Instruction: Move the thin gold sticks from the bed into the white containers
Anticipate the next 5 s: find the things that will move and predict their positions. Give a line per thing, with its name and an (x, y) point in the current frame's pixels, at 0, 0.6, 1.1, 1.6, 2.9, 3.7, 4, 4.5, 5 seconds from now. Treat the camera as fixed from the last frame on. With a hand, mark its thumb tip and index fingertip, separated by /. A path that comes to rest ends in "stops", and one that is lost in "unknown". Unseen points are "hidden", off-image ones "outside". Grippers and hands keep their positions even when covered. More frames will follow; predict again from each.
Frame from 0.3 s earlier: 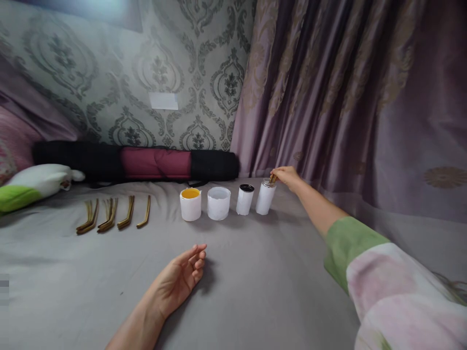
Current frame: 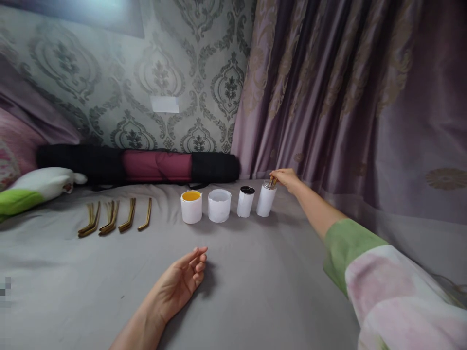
left hand: (200, 253)/(205, 249) (200, 253)/(205, 250) (200, 255)/(203, 251) (199, 254)/(200, 249) (148, 220)/(148, 221) stops
right hand: (272, 174)/(269, 175) (293, 171)/(288, 173) (272, 214)/(268, 214) (236, 223)/(232, 230) stops

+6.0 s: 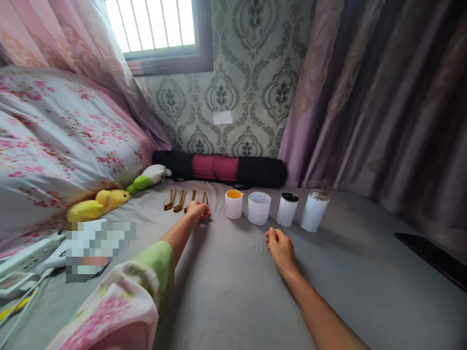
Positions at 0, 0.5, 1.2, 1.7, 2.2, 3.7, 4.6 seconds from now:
thin gold bent stick: hidden (210, 207) (219, 220) (223, 215) (238, 210) (260, 233) (254, 239)
right hand: (271, 229)/(266, 236) (271, 229)/(266, 236) (272, 231)/(266, 238) (271, 231)/(265, 238) (269, 230)/(264, 237) (257, 234)/(253, 236) (274, 226)/(267, 229)

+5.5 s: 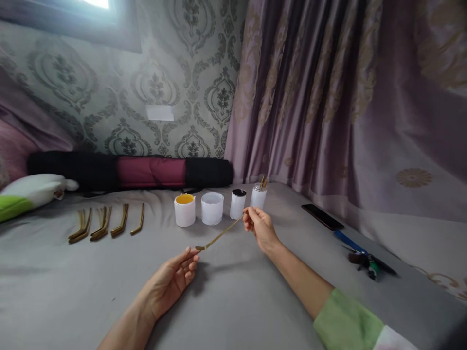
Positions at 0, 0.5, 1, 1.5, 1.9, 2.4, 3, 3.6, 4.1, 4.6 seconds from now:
thin gold bent stick: (220, 235) (275, 193) (287, 170) (279, 175) (271, 178) (266, 182) stops
right hand: (251, 208)/(246, 213) (304, 178)/(301, 180) (318, 151)/(312, 154) (298, 154)/(294, 158) (284, 158)/(282, 163) (273, 165)/(272, 169) (268, 173)/(267, 176) (267, 178)/(265, 180) stops

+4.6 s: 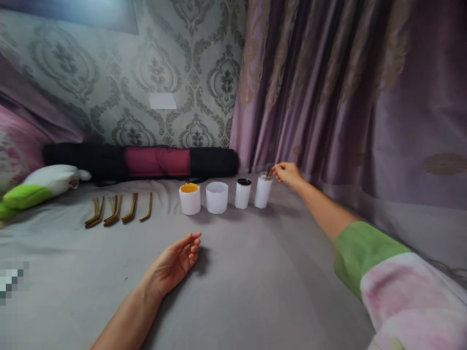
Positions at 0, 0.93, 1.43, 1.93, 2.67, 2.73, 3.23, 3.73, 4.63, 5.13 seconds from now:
left hand: (194, 238)/(200, 235) (190, 235)/(195, 235) (188, 236)/(193, 235) (188, 235)/(193, 235) (189, 230)/(193, 230) (187, 228)/(190, 229) (162, 215)/(162, 216) (146, 212)/(146, 212) (151, 210)/(146, 209) (149, 216)/(148, 213)

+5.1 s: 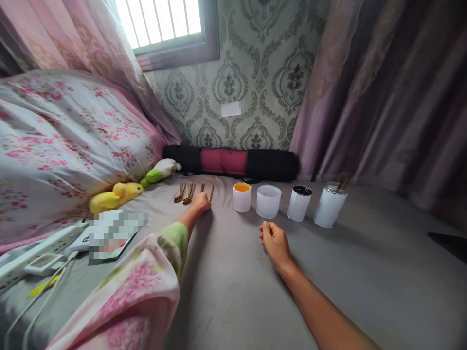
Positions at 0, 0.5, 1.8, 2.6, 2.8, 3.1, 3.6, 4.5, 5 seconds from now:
thin gold bent stick: hidden hidden (216, 194) (224, 203) (226, 207) (225, 211) (226, 203) (258, 200) (261, 220)
left hand: (209, 205)/(208, 203) (209, 204)/(208, 201) (217, 199)/(216, 197) (231, 213)/(233, 210) (235, 217)/(236, 215) (238, 223)/(238, 219) (239, 227)/(241, 221) (245, 237)/(255, 231) (241, 244)/(253, 238)
right hand: (264, 222)/(260, 231) (264, 222)/(259, 231) (266, 223)/(260, 231) (265, 223)/(260, 231) (265, 223)/(260, 231) (264, 223)/(260, 232) (263, 224)/(259, 231) (262, 225)/(258, 226) (256, 227)/(254, 223)

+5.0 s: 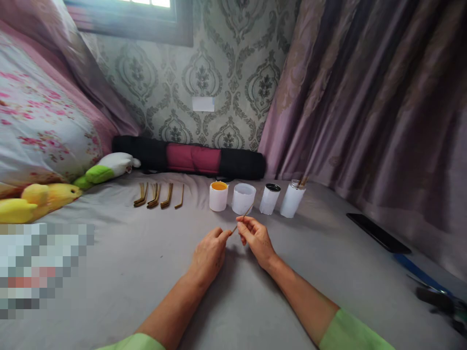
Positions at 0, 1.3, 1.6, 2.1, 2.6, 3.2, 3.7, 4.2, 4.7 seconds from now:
thin gold bent stick: (243, 217) (250, 222) (249, 225) (251, 227) (290, 209) (335, 175) (335, 167) (328, 169) (318, 175)
left hand: (225, 243)/(235, 235) (228, 238)/(230, 234) (227, 239)/(230, 235) (227, 235)/(229, 233) (217, 232)/(220, 226) stops
right hand: (241, 224)/(237, 220) (254, 217)/(249, 218) (274, 207)/(265, 210) (282, 206)/(273, 211) (325, 195)/(316, 198) (391, 157)/(378, 162) (385, 143)/(373, 150) (363, 145)/(352, 151) (343, 152)/(335, 157)

